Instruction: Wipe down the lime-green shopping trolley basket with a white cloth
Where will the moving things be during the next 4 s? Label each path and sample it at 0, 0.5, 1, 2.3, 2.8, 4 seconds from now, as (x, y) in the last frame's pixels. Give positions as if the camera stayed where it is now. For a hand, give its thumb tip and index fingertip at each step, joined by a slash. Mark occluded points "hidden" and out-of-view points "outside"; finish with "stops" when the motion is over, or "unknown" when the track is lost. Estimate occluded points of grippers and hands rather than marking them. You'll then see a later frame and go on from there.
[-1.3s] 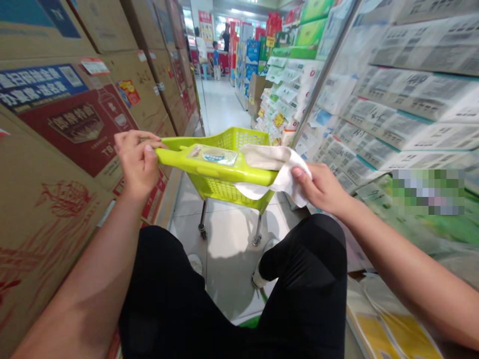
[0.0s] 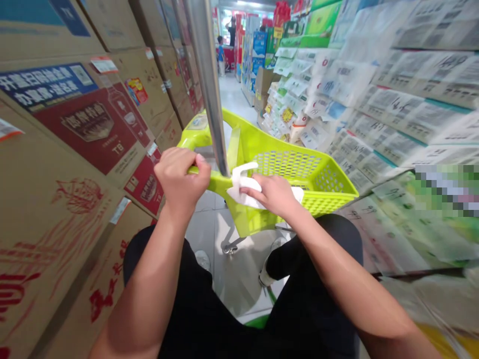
lime-green shopping trolley: (262, 170) (253, 167) hidden (235, 166) stops
white cloth: (251, 189) (274, 192) (277, 193) (270, 190) (248, 189) (278, 191)
left hand: (203, 160)/(198, 174) (188, 158)/(190, 175) unknown
right hand: (241, 190)/(251, 186) (263, 187)/(272, 188) (263, 180)/(271, 195) (270, 180)/(269, 180) (235, 188)/(230, 176) (273, 180)/(280, 189)

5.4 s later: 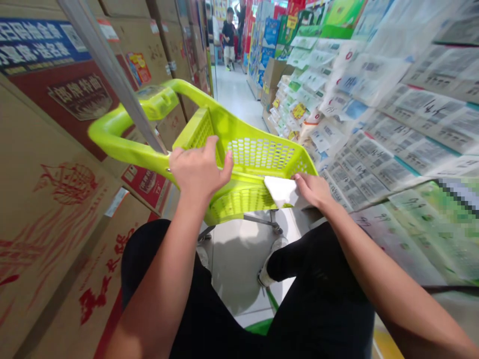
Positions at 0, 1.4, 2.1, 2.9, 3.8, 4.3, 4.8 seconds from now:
lime-green shopping trolley: (239, 160) (237, 160) (239, 161) (231, 156) (240, 143) (247, 145) (252, 151)
white cloth: (286, 191) (287, 190) (292, 196) (277, 189) (235, 200) (231, 202) (241, 208)
left hand: (227, 156)/(217, 140) (225, 156)/(215, 162) (224, 153)/(220, 160) (217, 146)/(205, 151) (217, 176)/(217, 171) (214, 178)/(211, 167) (212, 182)/(212, 173)
right hand: (293, 175)/(291, 180) (299, 176)/(295, 185) (302, 184)/(294, 185) (288, 185)/(285, 185) (258, 190)/(251, 186) (219, 201)/(223, 196) (241, 210)/(248, 209)

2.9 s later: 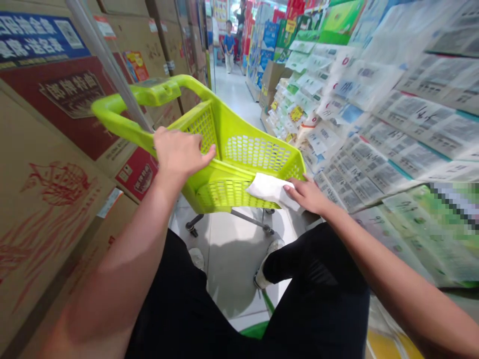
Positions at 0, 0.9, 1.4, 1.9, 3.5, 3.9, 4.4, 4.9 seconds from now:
lime-green shopping trolley: (228, 158) (238, 144) (245, 147) (250, 153) (255, 153) (254, 154) (252, 152) (256, 149)
white cloth: (274, 190) (232, 202) (228, 203) (238, 210) (241, 212) (255, 213) stops
left hand: (214, 147)/(202, 151) (214, 177)/(214, 172) (211, 179)/(208, 168) (209, 183)/(209, 173) (225, 185)/(224, 177) stops
right hand: (285, 187)/(282, 187) (256, 192)/(249, 187) (216, 203)/(220, 197) (237, 212)/(245, 211) (234, 213)/(241, 209) (251, 212)/(259, 212) stops

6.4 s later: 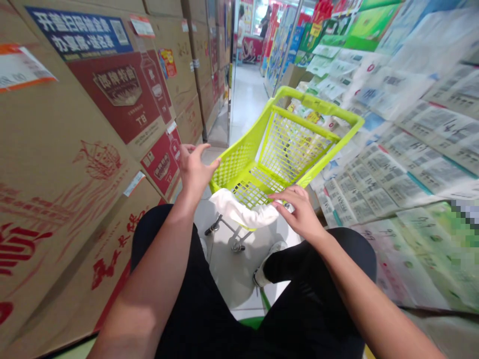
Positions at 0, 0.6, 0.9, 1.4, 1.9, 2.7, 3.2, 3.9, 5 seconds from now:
lime-green shopping trolley: (281, 158) (290, 161) (294, 159) (305, 164) (305, 167) (299, 167) (294, 162) (297, 164) (298, 163)
white cloth: (243, 211) (261, 192) (287, 188) (285, 191) (321, 191) (338, 191) (327, 181) (317, 186) (293, 189)
left hand: (217, 161)/(209, 147) (230, 191)/(229, 193) (254, 196)/(250, 186) (244, 191)/(243, 180) (246, 200)/(241, 195) (245, 200)/(237, 196) (246, 197)/(237, 194) (247, 197)/(238, 194) (251, 197)/(244, 195)
right hand: (274, 205)/(269, 199) (290, 173)/(284, 173) (320, 161)/(315, 152) (246, 181)/(254, 182) (286, 181)/(294, 188) (302, 177)/(310, 187) (305, 175)/(311, 185) (304, 179)/(306, 181) (270, 180)/(281, 185)

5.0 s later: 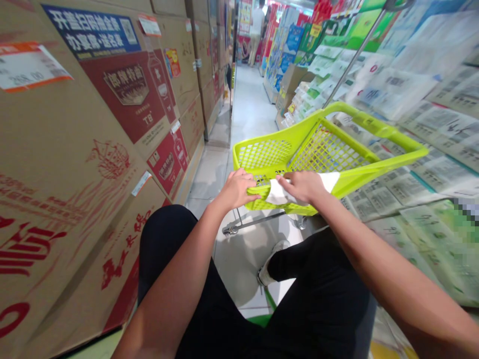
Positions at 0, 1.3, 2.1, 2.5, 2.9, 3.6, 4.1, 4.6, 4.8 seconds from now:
lime-green shopping trolley: (307, 162) (310, 161) (308, 162) (303, 162) (304, 161) (302, 158) (286, 148) (267, 145) (262, 143)
white cloth: (301, 187) hidden (304, 191) (331, 184) (304, 187) (334, 177) (293, 167) (273, 172) (262, 173)
left hand: (259, 196)/(252, 194) (259, 197)/(252, 193) (259, 196)/(251, 194) (249, 188)/(247, 180) (259, 190)/(257, 188) (243, 169)/(245, 158) (260, 175)/(259, 154) (244, 160)/(239, 146) (236, 160)/(230, 143)

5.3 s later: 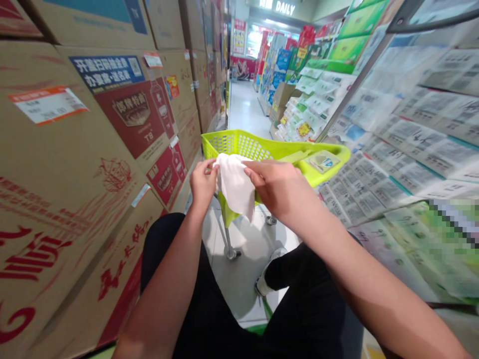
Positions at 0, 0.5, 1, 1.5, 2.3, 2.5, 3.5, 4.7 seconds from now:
lime-green shopping trolley: (254, 158) (254, 158) (272, 164) (272, 156) (256, 163) (255, 166) (264, 172) (277, 164)
white cloth: (236, 183) (289, 147) (338, 162) (319, 171) (294, 177) (311, 168) (318, 172) hidden
left hand: (218, 167)/(218, 162) (246, 131)/(243, 110) (327, 196)/(331, 180) (294, 203)/(296, 167) (256, 162)/(247, 180) (242, 160)/(236, 177) (232, 163)/(232, 178) (246, 161)/(235, 173)
right hand: (242, 169)/(240, 173) (325, 104)/(307, 109) (346, 144)/(350, 140) (318, 136)/(312, 128) (280, 164)/(265, 152) (305, 154)/(293, 143) (319, 159)/(311, 164) unknown

